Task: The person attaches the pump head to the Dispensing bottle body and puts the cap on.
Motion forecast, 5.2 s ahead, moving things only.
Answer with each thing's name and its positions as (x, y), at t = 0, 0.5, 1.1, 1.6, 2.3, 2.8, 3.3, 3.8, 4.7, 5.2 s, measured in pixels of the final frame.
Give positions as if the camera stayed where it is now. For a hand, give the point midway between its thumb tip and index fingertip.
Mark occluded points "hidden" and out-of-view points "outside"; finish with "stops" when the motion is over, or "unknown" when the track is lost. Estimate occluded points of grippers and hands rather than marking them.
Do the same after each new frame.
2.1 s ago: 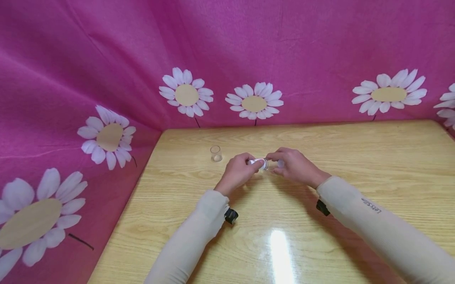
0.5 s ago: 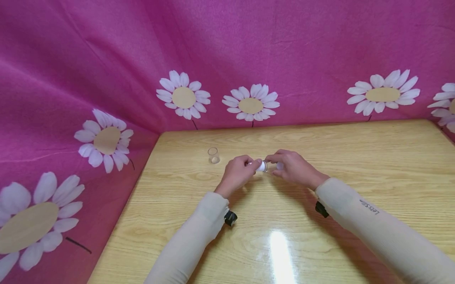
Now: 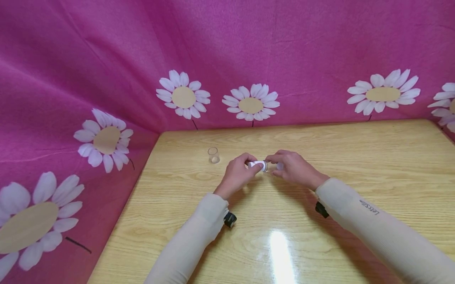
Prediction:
white pump head: (258, 166) (259, 166) (259, 166) (257, 166) (259, 164) (257, 163) (258, 163) (256, 153) (262, 137) (260, 136)
clear dispensing bottle body: (275, 167) (275, 167) (275, 167) (274, 167) (275, 168) (274, 165) (274, 165) (269, 161) (262, 152) (260, 151)
left hand: (261, 163) (259, 158) (261, 164) (263, 164) (264, 163) (263, 161) (261, 159) (246, 156) (244, 160) (243, 160)
right hand: (269, 166) (269, 166) (269, 166) (269, 166) (268, 167) (266, 165) (266, 166) (264, 160) (261, 147) (260, 145)

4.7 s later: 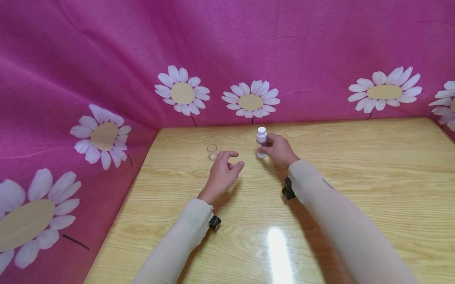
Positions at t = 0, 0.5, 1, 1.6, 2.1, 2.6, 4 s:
left hand: (244, 158) (243, 157) (228, 148) (211, 139) (215, 148) (220, 152) (224, 144)

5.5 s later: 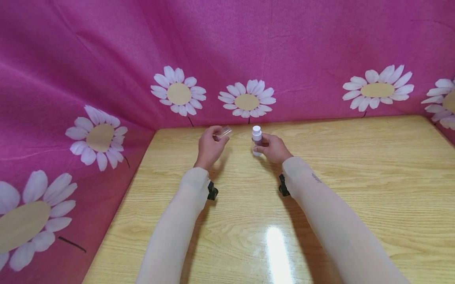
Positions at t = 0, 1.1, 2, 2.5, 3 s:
clear plastic cap: (224, 133) (245, 122) (253, 122) (255, 129) (256, 131)
left hand: (228, 134) (250, 119) (259, 123) (259, 128) (260, 129)

